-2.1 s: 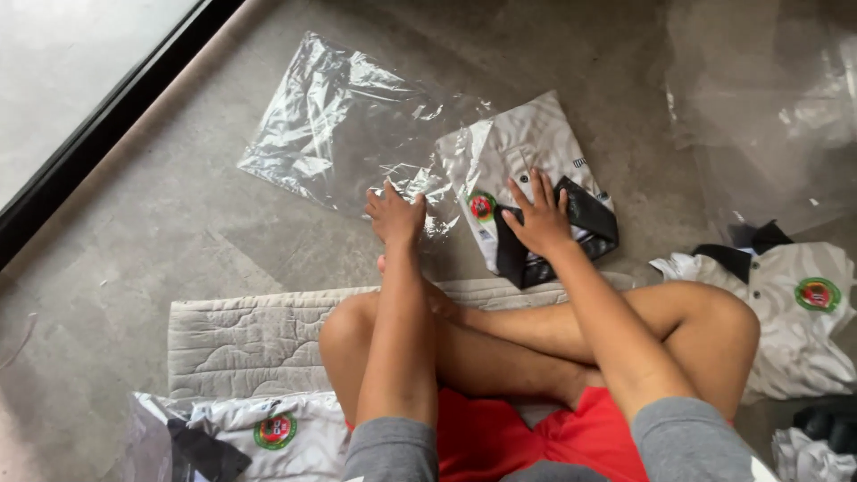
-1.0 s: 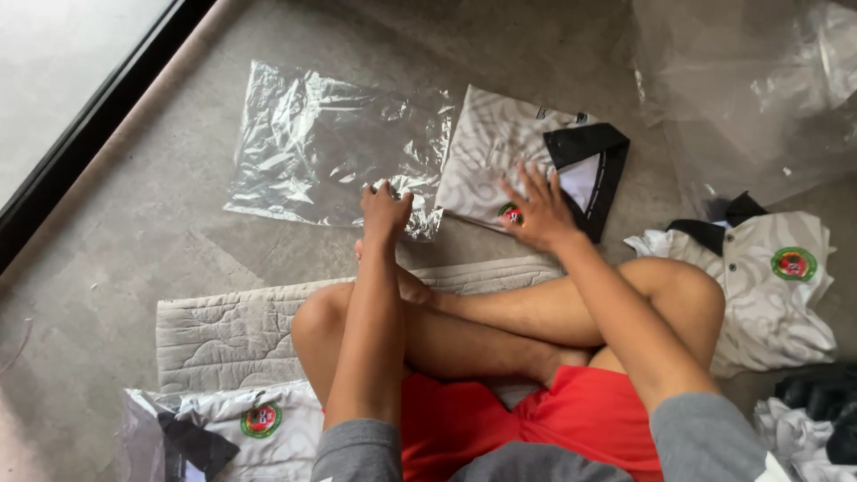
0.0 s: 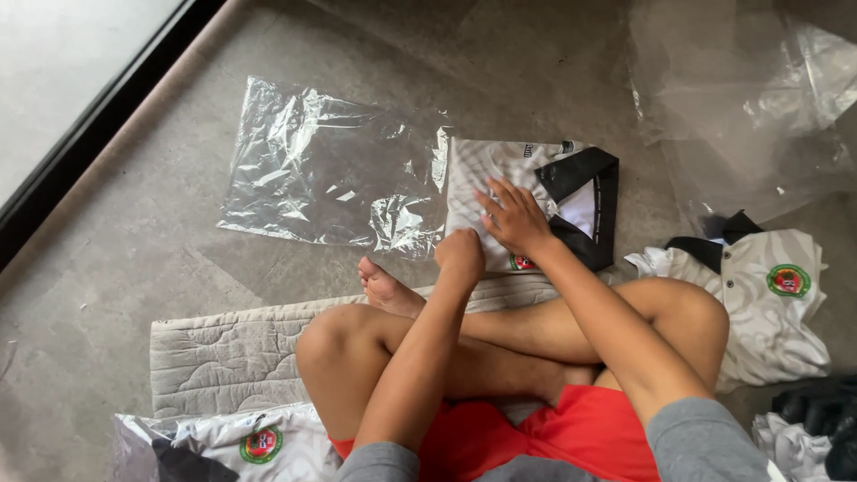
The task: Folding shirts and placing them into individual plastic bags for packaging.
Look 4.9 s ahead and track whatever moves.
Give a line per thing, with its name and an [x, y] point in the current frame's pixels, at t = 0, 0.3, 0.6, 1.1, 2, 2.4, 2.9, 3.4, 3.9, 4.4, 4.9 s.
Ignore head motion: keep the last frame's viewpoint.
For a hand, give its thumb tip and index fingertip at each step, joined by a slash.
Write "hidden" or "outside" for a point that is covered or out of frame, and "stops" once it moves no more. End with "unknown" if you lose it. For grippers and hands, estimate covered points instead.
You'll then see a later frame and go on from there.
folded white polo shirt with black collar: [529, 205] [534, 202] [535, 202] [535, 200] [548, 220] [542, 226] [546, 227] stops
clear plastic bag: [337, 167] [337, 167] [337, 167] [337, 167] [337, 167] [324, 174] [327, 165] [336, 198] [346, 205] [348, 204] [340, 208]
left hand: [468, 252]/[467, 250] [478, 252]/[471, 244] [470, 244]/[470, 243] [459, 249]/[453, 248] [486, 221]/[486, 229] [420, 244]/[412, 214] [378, 210]/[379, 200] [433, 237]/[426, 202] [416, 231]/[403, 188] [424, 236]/[433, 188] [427, 219]/[428, 208]
right hand: [483, 217]/[475, 191] [464, 176]/[457, 147] [471, 146]/[472, 131] [469, 152]/[477, 139] [497, 254]/[511, 225] [507, 252]/[506, 234] [506, 253]/[506, 239] stops

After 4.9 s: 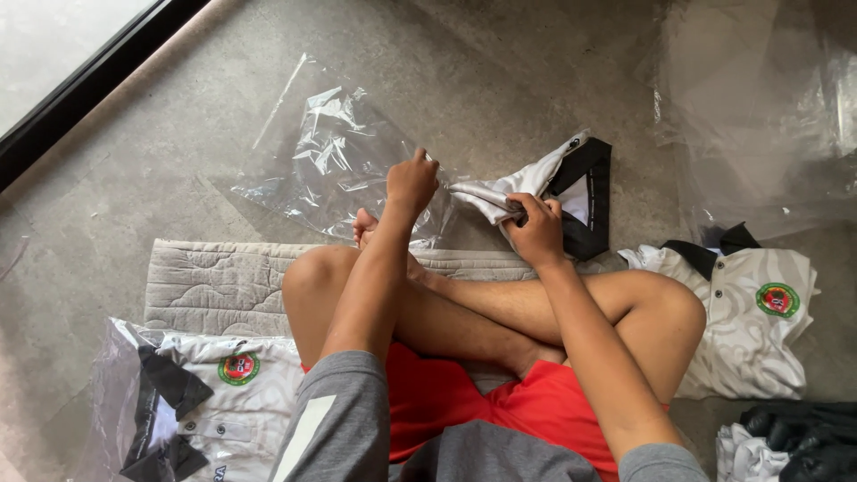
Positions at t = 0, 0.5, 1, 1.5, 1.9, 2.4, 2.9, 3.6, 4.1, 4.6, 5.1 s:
folded white polo shirt with black collar: [544, 194] [544, 190] [546, 187] [547, 186] [545, 187] [544, 189] [540, 189] [541, 191] [530, 178] [511, 173] [507, 177]
clear plastic bag: [348, 158] [295, 100] [293, 121] [318, 101] [323, 95] [391, 104] [363, 102] [375, 100] [373, 95] [372, 106] [370, 106]
left hand: [429, 178]/[433, 168] [356, 123]/[356, 82] [359, 107]/[345, 121] [363, 115]/[363, 121] [340, 157]/[350, 144] [387, 156]/[349, 175] [412, 167]/[382, 151] [425, 182]/[424, 176] [420, 160]/[420, 160] [420, 157]/[414, 152] [439, 175]/[427, 156]
right hand: [502, 218]/[507, 201] [500, 216]/[508, 197] [506, 213]/[510, 196] [505, 213]/[510, 196] [502, 212]/[507, 195] [502, 216]/[505, 198] [501, 218]/[505, 199] [500, 217]/[506, 200] [491, 182]/[496, 167] [480, 164]/[487, 147] [484, 175]/[493, 158]

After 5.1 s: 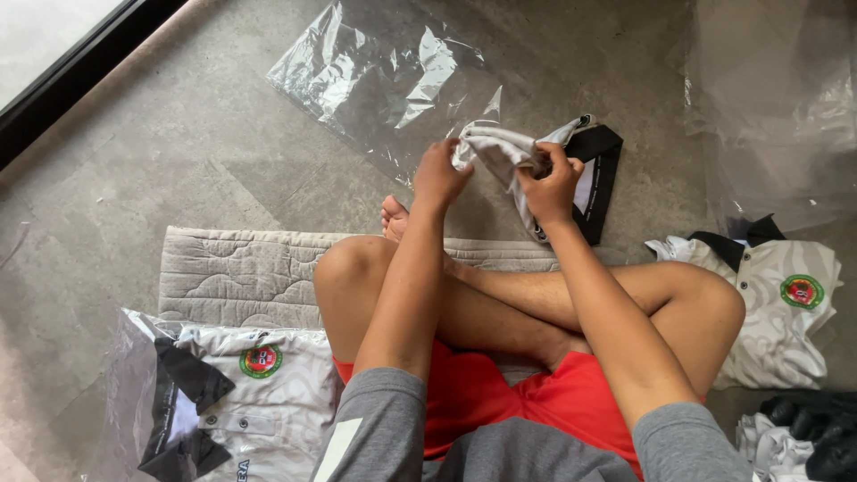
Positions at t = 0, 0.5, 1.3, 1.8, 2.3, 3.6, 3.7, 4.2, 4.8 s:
folded white polo shirt with black collar: [546, 170] [539, 170] [544, 164] [530, 147] [520, 139] [473, 97] [467, 90] [434, 64] [425, 59]
clear plastic bag: [391, 87] [377, 81] [400, 67] [411, 47] [397, 50] [383, 56] [379, 52] [359, 23] [363, 8]
left hand: [470, 164]/[457, 144] [437, 149]/[432, 149] [466, 139]/[459, 136] [485, 130]/[477, 127] [487, 127]/[477, 121] [473, 120]/[470, 107] [471, 119]/[468, 100] [456, 91]/[448, 69] [472, 70]/[453, 46]
right hand: [521, 167]/[533, 150] [503, 173]/[509, 157] [491, 145]/[496, 126] [476, 122]/[492, 98] [476, 122]/[481, 81] [426, 116]/[428, 74] [420, 115]/[420, 70] [384, 99]/[380, 49] [399, 64]/[392, 30]

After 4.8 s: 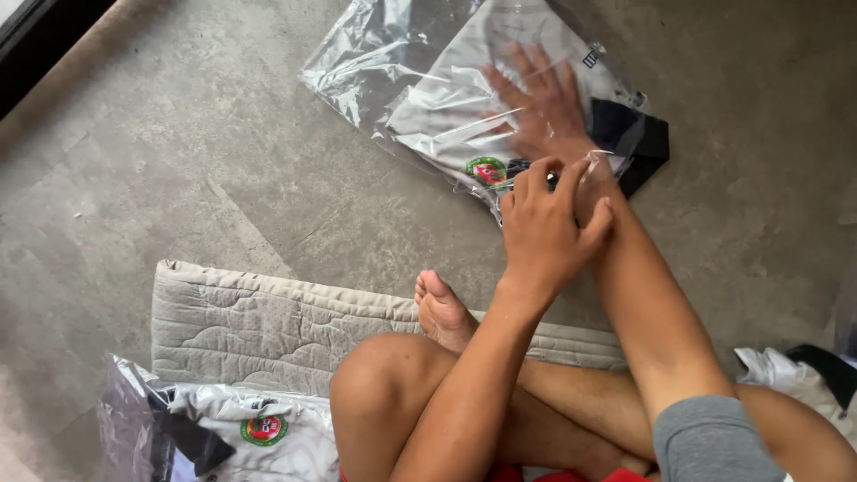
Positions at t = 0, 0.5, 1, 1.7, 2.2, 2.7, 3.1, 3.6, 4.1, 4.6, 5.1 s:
folded white polo shirt with black collar: [525, 114] [551, 143] [551, 162] [539, 152] [540, 153] [569, 178] [592, 203] [583, 196] stops
clear plastic bag: [462, 83] [507, 116] [516, 140] [502, 118] [521, 111] [582, 136] [600, 189] [589, 173] [590, 162] [600, 152] [596, 153]
left hand: [605, 205]/[583, 161] [619, 266]/[603, 240] [510, 228]/[479, 212] [528, 226]/[496, 225] [512, 208]/[493, 208] [519, 235]/[487, 216] [542, 293]/[522, 275] [527, 272]/[517, 256] [524, 271]/[519, 266] [521, 261]/[519, 256] [521, 265]/[515, 259]
right hand: [488, 118]/[486, 68] [523, 163]/[549, 118] [539, 284]/[537, 254] [654, 213]/[656, 206] [637, 207]/[648, 194] [658, 258]/[682, 243] [582, 307]/[581, 301] [537, 298]/[542, 274] [528, 267]/[537, 247] [534, 266]/[540, 252] [541, 264]/[542, 260]

